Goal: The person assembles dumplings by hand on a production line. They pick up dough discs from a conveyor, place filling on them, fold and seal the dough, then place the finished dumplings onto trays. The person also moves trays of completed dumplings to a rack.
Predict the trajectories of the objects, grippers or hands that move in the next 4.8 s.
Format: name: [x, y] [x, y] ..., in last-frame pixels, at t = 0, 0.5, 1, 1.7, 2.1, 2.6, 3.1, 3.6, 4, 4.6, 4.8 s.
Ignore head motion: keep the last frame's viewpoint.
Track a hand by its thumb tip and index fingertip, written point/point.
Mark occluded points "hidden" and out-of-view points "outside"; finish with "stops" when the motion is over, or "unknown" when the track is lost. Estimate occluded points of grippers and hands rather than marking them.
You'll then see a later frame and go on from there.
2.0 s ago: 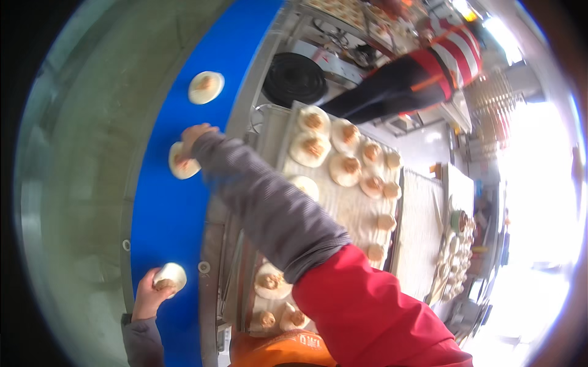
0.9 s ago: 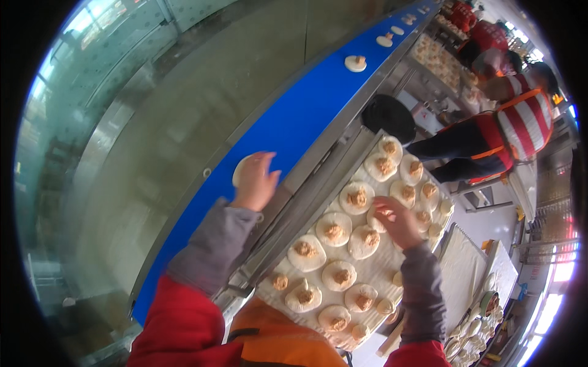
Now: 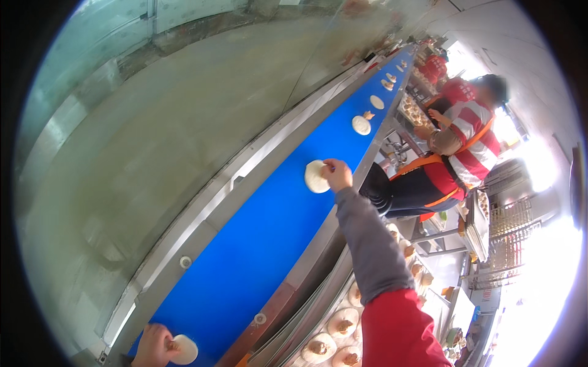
dough disc with filling: [182, 349] outside outside [370, 346] stops
dough disc with filling: [318, 176] [288, 220] [394, 344] [384, 337] stops
dough disc with filling: [361, 125] [361, 125] [361, 125] [361, 125] [361, 125] [209, 323] [178, 364] outside outside [344, 330] [342, 338]
dough disc with filling: [377, 102] [377, 102] [377, 102] [377, 102] [377, 102] [377, 102] [377, 102] [187, 339] [411, 363] outside outside
left hand: [175, 352]/[167, 332] [152, 366]/[146, 356] outside/[296, 366] [363, 351]/[379, 329] [272, 268]/[275, 245] [202, 329]/[205, 316] outside/[169, 356] outside outside/[318, 356] [341, 348]/[348, 338] [225, 358]/[217, 351]
right hand: [322, 167]/[324, 162] [275, 220]/[282, 207] [386, 349]/[384, 332] [366, 348]/[373, 332] [380, 321]/[382, 310] [320, 190]/[324, 174] [246, 293]/[236, 280] [186, 336]/[179, 327] outside/[397, 353] outside [409, 364]/[418, 353]

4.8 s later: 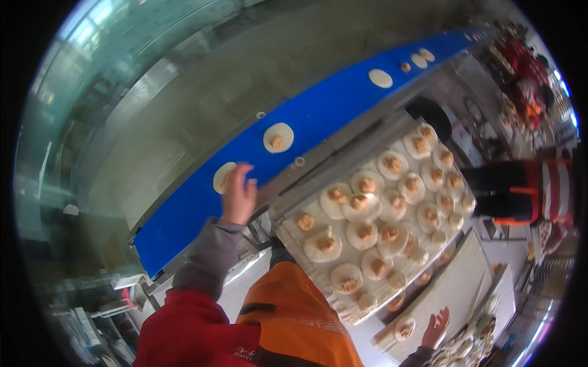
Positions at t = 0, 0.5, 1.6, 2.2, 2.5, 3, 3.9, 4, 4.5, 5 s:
dough disc with filling: [225, 178] [198, 214] [291, 267] [347, 250] stops
dough disc with filling: [278, 138] [241, 174] [375, 266] hidden hidden hidden hidden hidden hidden hidden
round dough disc: [380, 78] [380, 78] [380, 78] [380, 78] [214, 212] [194, 221] [175, 222] [188, 208] [354, 312] [382, 285]
lump of meat filling: [405, 67] [405, 67] [405, 67] [405, 67] [405, 67] [405, 67] [169, 228] [176, 212] [392, 316] [418, 296]
pair of dough discs: [423, 58] [423, 58] [423, 58] [423, 58] [423, 58] [293, 170] [193, 210] [242, 235] [425, 294] [424, 272]
left hand: [254, 182]/[251, 167] [197, 217]/[189, 204] [283, 258]/[292, 248] [214, 187]/[202, 174] [199, 213]/[192, 204] [177, 221]/[172, 214] [160, 223]/[171, 217] [168, 212]/[184, 201] [391, 318]/[399, 301] [421, 295]/[422, 286]
right hand: [429, 317]/[443, 307] [238, 176]/[250, 160] [368, 283]/[381, 258] [396, 226]/[401, 205] [298, 132]/[300, 120] [246, 178]/[247, 161] [199, 213]/[200, 207] [213, 219]/[218, 215] [434, 299]/[438, 289] [434, 274]/[431, 268]

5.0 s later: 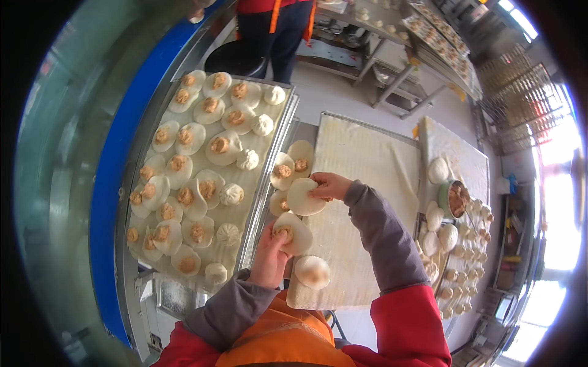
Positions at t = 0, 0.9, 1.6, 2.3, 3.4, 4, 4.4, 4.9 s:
cloth-lined tray of dumplings: [204, 174] [204, 174] [204, 174] [204, 174] [200, 180] [206, 185] [202, 180] [186, 168]
dough disc with filling: [312, 272] [312, 272] [312, 272] [306, 268] [281, 225] hidden hidden hidden
pair of dough discs: [306, 196] [294, 184] stops
left hand: [281, 233]/[284, 219] [126, 251]/[122, 243] [133, 221]/[132, 218] [133, 222]/[131, 221] [133, 212]/[140, 212] [140, 218]/[142, 226] [135, 216]/[137, 224] [139, 225]/[144, 229]
right hand: [309, 193]/[306, 189] [242, 227]/[232, 206] [327, 288]/[338, 275] [306, 274]/[322, 265] [258, 264]/[250, 263] [270, 283]/[262, 280] [266, 283]/[268, 284] [306, 248]/[308, 234]

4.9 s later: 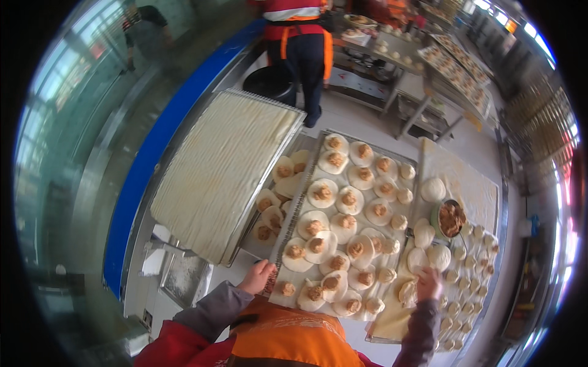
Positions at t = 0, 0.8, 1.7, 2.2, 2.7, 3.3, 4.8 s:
cloth-lined tray of dumplings: [347, 225] [240, 126] stops
wire tray with cloth liner: [228, 174] [228, 174] [233, 173] [237, 171] [243, 175] [221, 160] [221, 160]
dough disc with filling: hidden [184, 53] [184, 53] [184, 53] [184, 53] [159, 102] [191, 119]
left hand: [273, 265]/[272, 268] [224, 242]/[224, 242] [190, 178]/[191, 155] [191, 156]/[196, 136] [226, 101]/[229, 92] [179, 107]/[181, 101] [180, 133]/[184, 118]
right hand: [417, 279]/[420, 271] [302, 219]/[298, 209] [264, 163]/[273, 142] [300, 140]/[314, 126] [324, 135]/[329, 136] [307, 109]/[311, 103] [203, 126]/[212, 121]

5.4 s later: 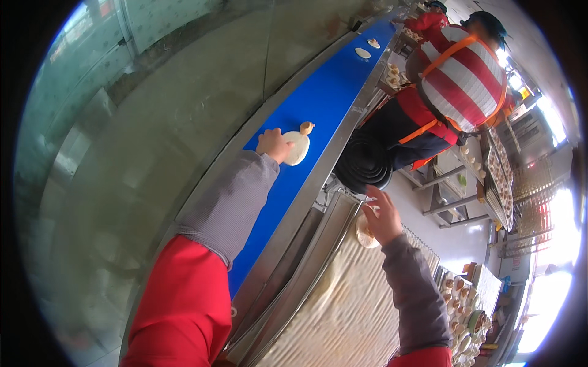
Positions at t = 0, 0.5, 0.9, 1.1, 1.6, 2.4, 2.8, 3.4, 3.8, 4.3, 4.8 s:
round dough disc: [294, 148] [267, 193] [258, 237] [337, 267] [386, 243] [390, 245] stops
lump of meat filling: [307, 128] [293, 173] [259, 242] [332, 268] [386, 240] [394, 244] stops
plain dough disc: [363, 53] [363, 53] [363, 53] [363, 53] [363, 53] [286, 151] [258, 183] [184, 263] [238, 317] [292, 335] [354, 339]
dough disc with filling: [374, 43] [374, 43] [374, 43] [374, 43] [374, 43] [374, 43] [374, 43] [267, 169] [242, 216] [391, 284] [414, 259]
left hand: [290, 146]/[278, 135] [265, 184]/[258, 179] [263, 236]/[271, 227] [328, 274]/[333, 254] [333, 239]/[340, 231] [284, 149]/[272, 140] [265, 179]/[261, 171] [207, 269]/[206, 264] [213, 298]/[223, 291] [249, 307]/[258, 297] [310, 321]/[314, 310]
right hand: [360, 207]/[364, 186] [288, 177]/[285, 164] [265, 251]/[268, 225] [326, 272]/[335, 246] [386, 243]/[399, 229] [400, 235]/[407, 221] [330, 174]/[330, 159] [266, 166]/[283, 157] [231, 216]/[238, 200] [368, 284]/[370, 260] [406, 255]/[414, 242]

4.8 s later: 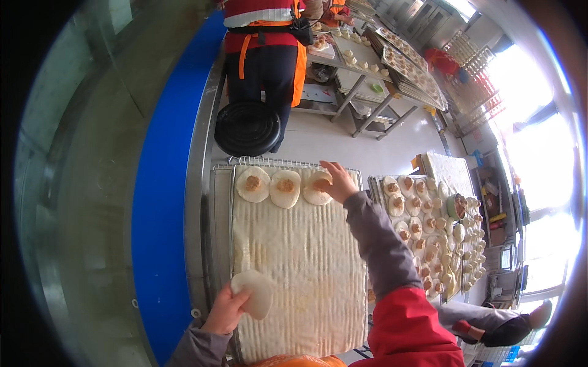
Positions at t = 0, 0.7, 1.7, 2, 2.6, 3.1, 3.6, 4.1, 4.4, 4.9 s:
pair of dough discs: [376, 248] [376, 248] [376, 248] [376, 248] [376, 248] [376, 248] [368, 246] [392, 277] [402, 283] hidden
plain dough disc: [254, 294] [348, 191] stops
dough disc with filling: hidden hidden [353, 232] [355, 230] [385, 224] [350, 226] stops
left hand: [248, 290]/[249, 279] [301, 257]/[302, 241] [278, 300]/[282, 295] [290, 307]/[293, 303] [302, 307]/[306, 304] [315, 302]/[319, 297] [294, 305]/[298, 301] [369, 283]/[375, 279] [401, 281]/[401, 275] [362, 297]/[368, 279]
right hand: [316, 187]/[319, 170] [347, 188]/[350, 184] [362, 230]/[358, 218] [352, 236]/[352, 221] [385, 221]/[382, 214] [352, 218]/[353, 207] [373, 243]/[373, 233] [392, 286]/[394, 277] [410, 284]/[403, 270] [456, 214]/[450, 209]

